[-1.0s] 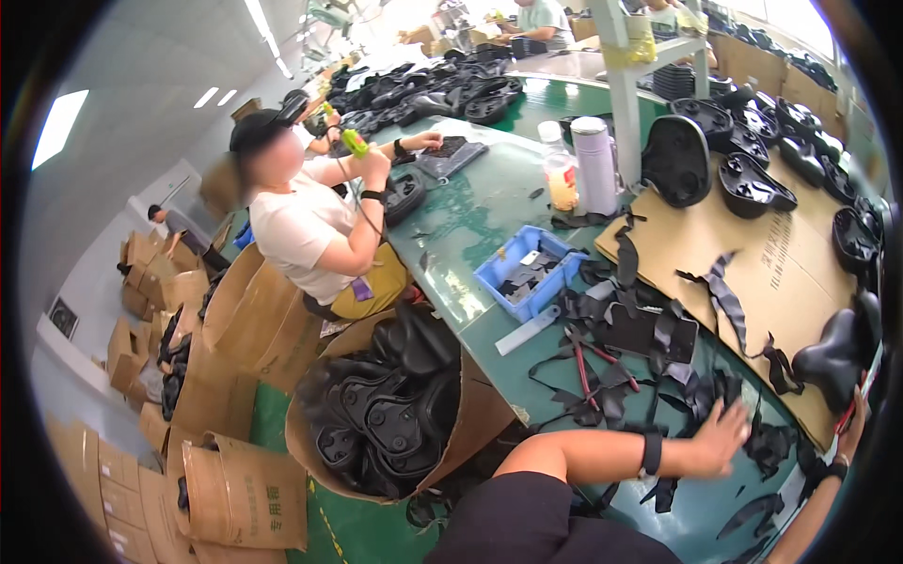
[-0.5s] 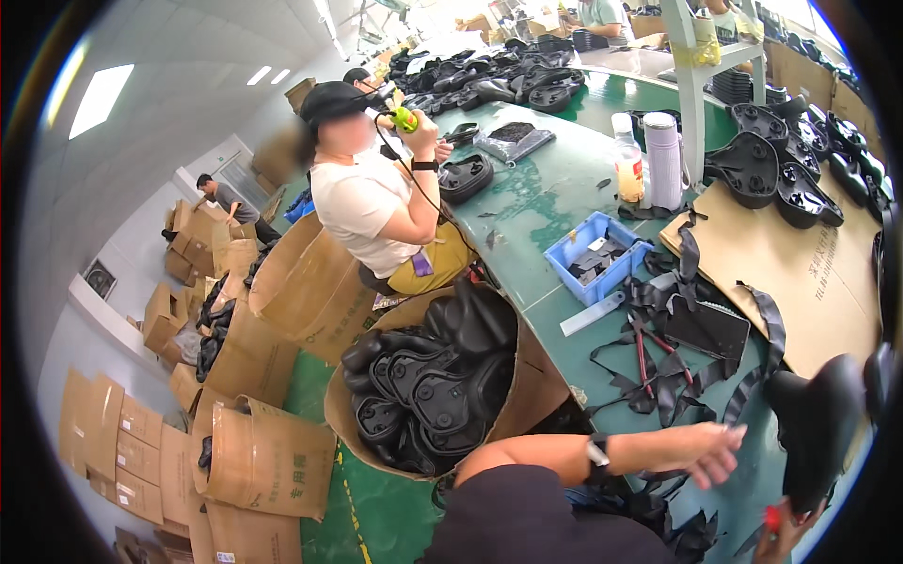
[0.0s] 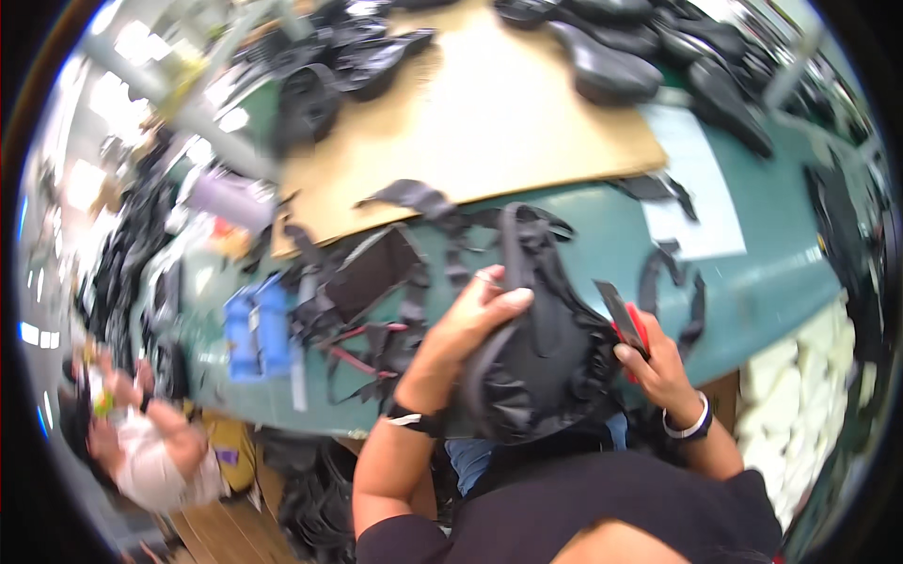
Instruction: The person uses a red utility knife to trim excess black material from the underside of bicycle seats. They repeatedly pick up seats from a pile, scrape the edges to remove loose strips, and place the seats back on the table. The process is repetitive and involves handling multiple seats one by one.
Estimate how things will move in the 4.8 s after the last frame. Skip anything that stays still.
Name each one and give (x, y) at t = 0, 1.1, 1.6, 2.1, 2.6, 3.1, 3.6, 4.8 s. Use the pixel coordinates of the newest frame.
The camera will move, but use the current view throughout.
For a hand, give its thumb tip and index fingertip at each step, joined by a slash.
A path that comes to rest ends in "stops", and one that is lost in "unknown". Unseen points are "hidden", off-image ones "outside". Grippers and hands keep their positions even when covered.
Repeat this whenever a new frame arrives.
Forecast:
red utility knife: (626, 323) (652, 281) (642, 322) (634, 344) (640, 400) (666, 314) (668, 323) (666, 342)
black bicycle seat: (533, 345) (526, 365) (540, 360) (545, 359) (554, 372) (554, 366) (563, 354) (591, 371)
black trim strip: hidden (593, 319) (579, 323) (490, 255) (569, 307) (504, 274) (506, 264) (506, 264)
left hand: (528, 293)/(512, 273) (490, 346)/(457, 322) (588, 311)/(569, 321) (516, 250)/(518, 245) (549, 312)/(540, 294) (511, 298)/(495, 290) (615, 336)/(619, 327) (465, 268)/(451, 245)
right hand: (622, 352)/(628, 311) (641, 323)/(659, 272) (651, 354)/(649, 313) (653, 378)/(643, 341) (653, 430)/(657, 388) (641, 346)/(652, 298) (657, 353)/(678, 306) (686, 380)/(675, 340)

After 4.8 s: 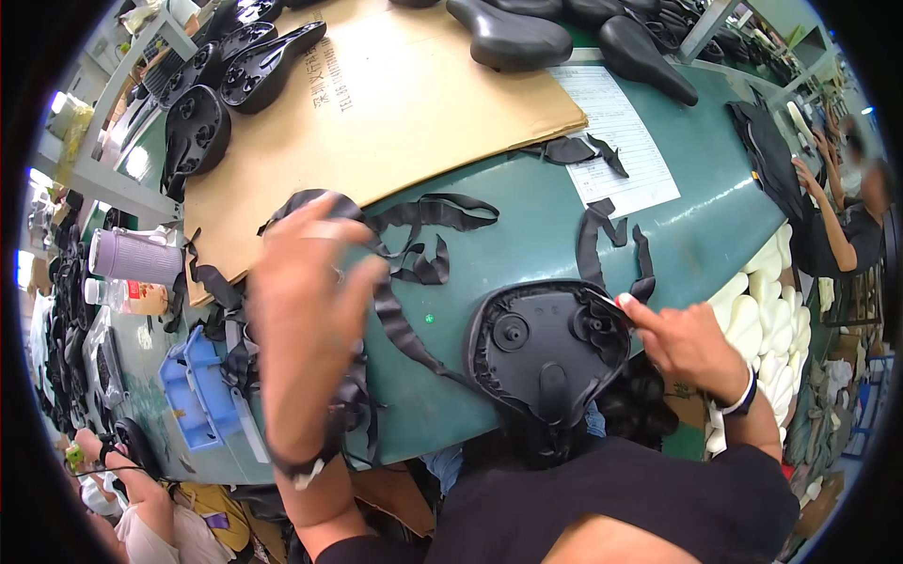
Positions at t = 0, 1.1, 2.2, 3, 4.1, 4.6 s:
red utility knife: (615, 302) (600, 275) (534, 358) (580, 341) (586, 311) (596, 338)
black bicycle seat: (547, 360) (494, 319) (163, 131) stops
black bicycle seat: (514, 38) (514, 38) (474, 238) (474, 314) (500, 330) (509, 336)
black trim strip: hidden hidden hidden (525, 255) (391, 230) (425, 267)
left hand: (377, 280)/(355, 257) (518, 377)/(458, 337) (411, 195)/(426, 196) (436, 282)/(425, 263) (456, 243)/(468, 236) (473, 291)/(448, 289)
right hand: (647, 335)/(625, 298) (592, 314)/(608, 256) (560, 329)/(544, 317) (593, 379)/(594, 330) (606, 352)/(592, 306) (616, 379)/(605, 332)

